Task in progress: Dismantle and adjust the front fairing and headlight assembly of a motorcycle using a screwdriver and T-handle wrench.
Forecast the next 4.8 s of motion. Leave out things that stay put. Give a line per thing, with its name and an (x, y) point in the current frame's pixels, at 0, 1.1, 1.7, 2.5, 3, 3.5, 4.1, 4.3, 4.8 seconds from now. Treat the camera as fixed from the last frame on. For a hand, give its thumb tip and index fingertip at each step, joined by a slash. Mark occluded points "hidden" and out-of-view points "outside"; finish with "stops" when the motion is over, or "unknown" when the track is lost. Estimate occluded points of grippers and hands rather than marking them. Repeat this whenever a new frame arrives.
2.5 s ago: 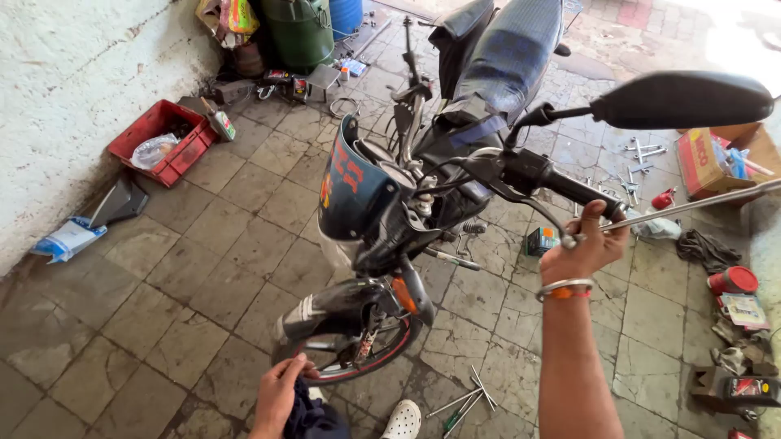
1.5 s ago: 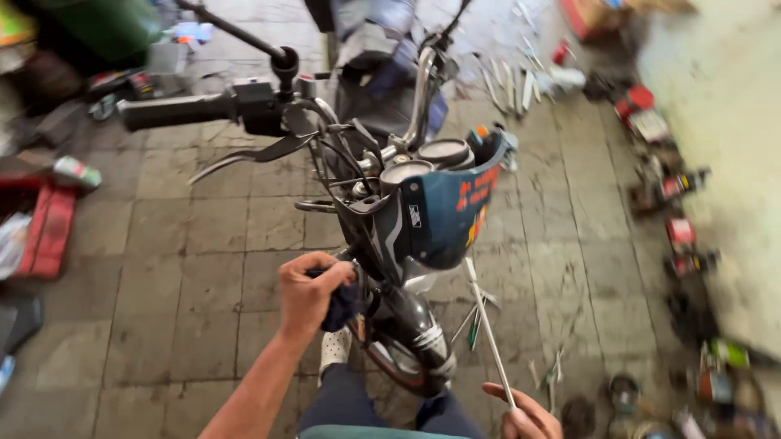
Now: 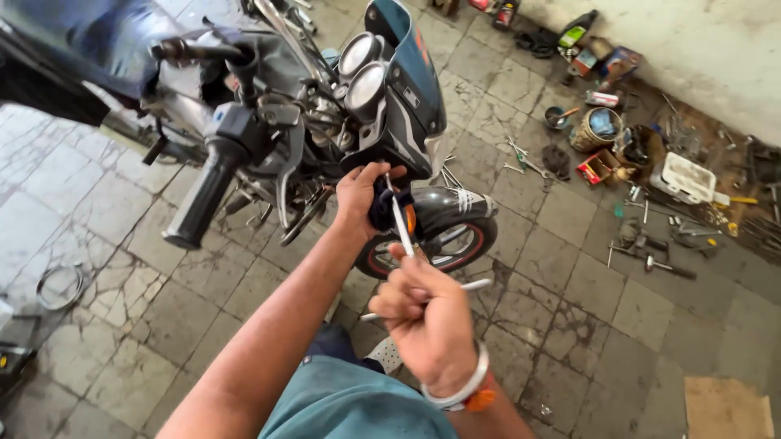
T-handle wrench: (404, 234) (382, 217) (388, 220) (382, 245) (399, 246) (394, 238) (400, 238) stops
dark navy cloth: (381, 205) (385, 329) (361, 338) (380, 270) (388, 262) (386, 257) (387, 252) (392, 254) (389, 248)
left hand: (385, 166)/(385, 169) (466, 293)/(456, 282) (396, 257)/(396, 291) (395, 198)/(390, 221) (397, 191)/(393, 216) (397, 187)/(392, 212) (397, 180)/(393, 205) (400, 182)/(396, 207) (398, 176)/(393, 202)
right hand: (410, 258)/(396, 251) (413, 281)/(389, 284) (385, 309)/(410, 270) (387, 306)/(381, 278) (415, 347)/(418, 342) (410, 313)/(423, 297) (405, 329)/(398, 324) (436, 329)/(425, 327) (440, 327)/(422, 327)

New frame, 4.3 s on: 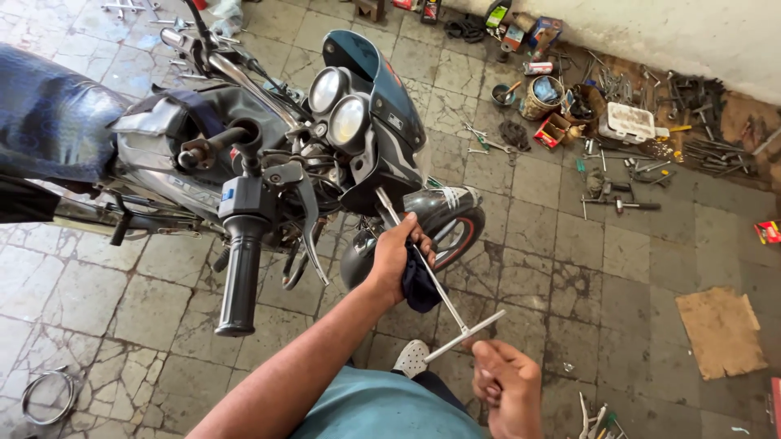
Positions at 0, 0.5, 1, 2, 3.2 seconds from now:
T-handle wrench: (428, 271) (425, 268) (411, 273) (409, 282) (478, 274)
dark navy cloth: (420, 285) (416, 280) (396, 254) (389, 244) (396, 342)
left hand: (410, 213)/(412, 238) (407, 207)/(409, 234) (389, 187)/(392, 212) (371, 195)/(381, 203) (409, 289)/(413, 306)
right hand: (483, 349)/(469, 348) (486, 346)/(466, 350) (410, 362)/(412, 309) (413, 310)/(409, 309) (478, 304)/(474, 323)

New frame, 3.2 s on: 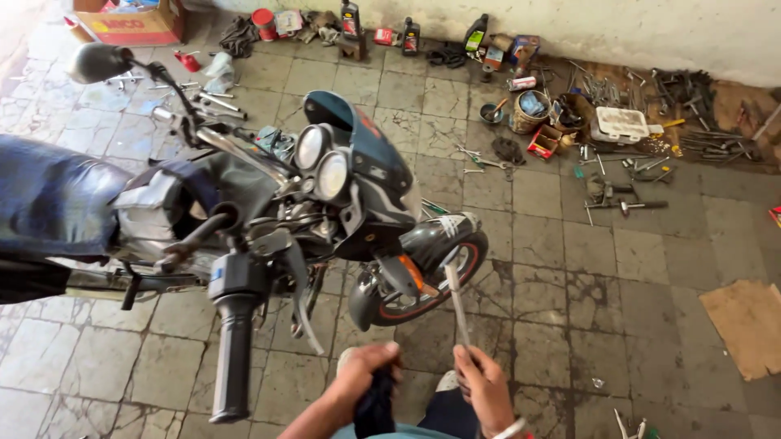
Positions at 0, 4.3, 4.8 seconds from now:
right hand: (462, 350)/(460, 371) (390, 240)/(373, 232) (410, 230)/(397, 231)

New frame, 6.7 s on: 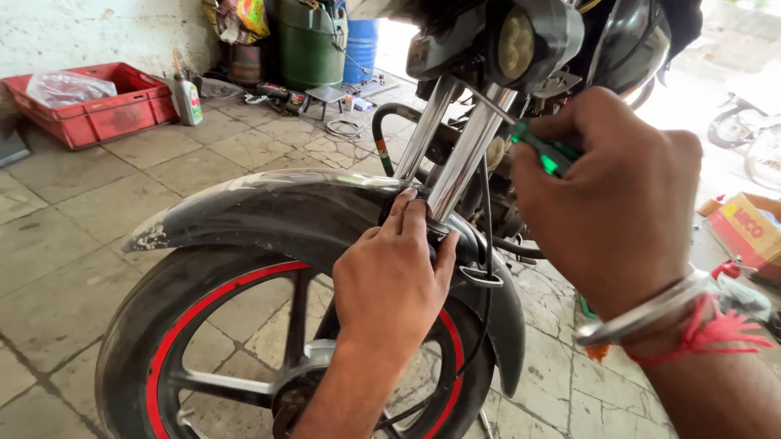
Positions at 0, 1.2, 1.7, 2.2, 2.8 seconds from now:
dark navy cloth: hidden hidden hidden (543, 258) (497, 239)
green-handled screwdriver: (522, 133) (614, 190) (618, 129) (601, 110) (588, 109)
left hand: (452, 236)/(413, 209) (529, 43)/(595, 16) (546, 93)/(559, 19) (535, 145)/(523, 148) (506, 148)/(475, 143)
right hand: (519, 146)/(542, 142) (617, 207)/(639, 204) (612, 132)/(629, 126) (592, 110)/(615, 109) (582, 113)/(607, 113)

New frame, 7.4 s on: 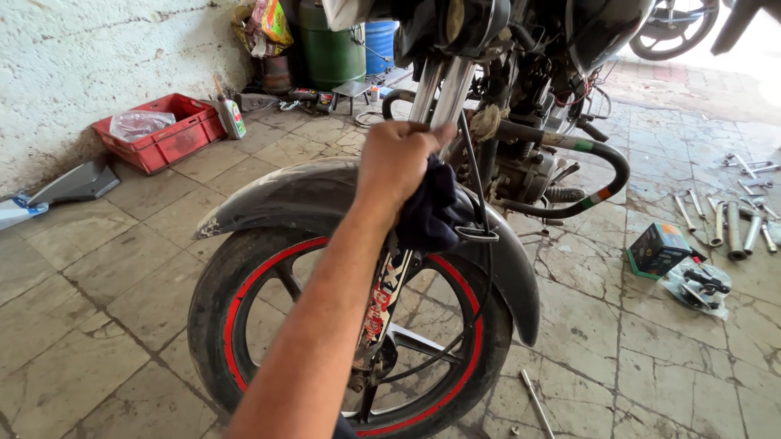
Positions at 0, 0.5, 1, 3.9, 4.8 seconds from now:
dark navy cloth: (431, 207) (371, 119) (309, 28) hidden hidden

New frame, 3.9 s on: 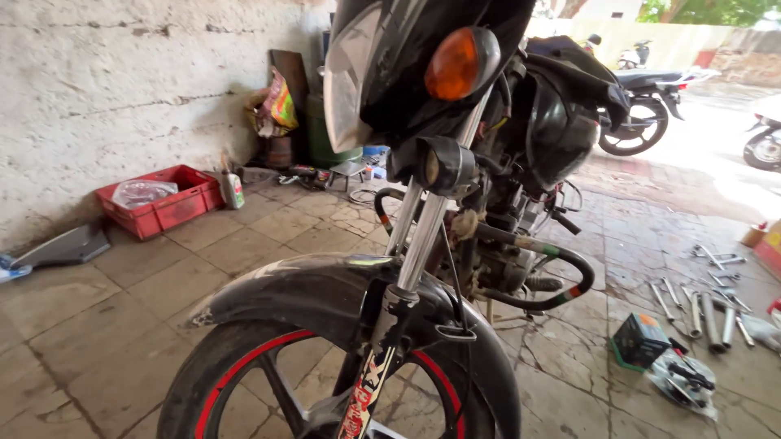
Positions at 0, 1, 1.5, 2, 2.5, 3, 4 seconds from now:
green-handled screwdriver: hidden hidden hidden hidden (489, 153) (473, 160) (471, 167)

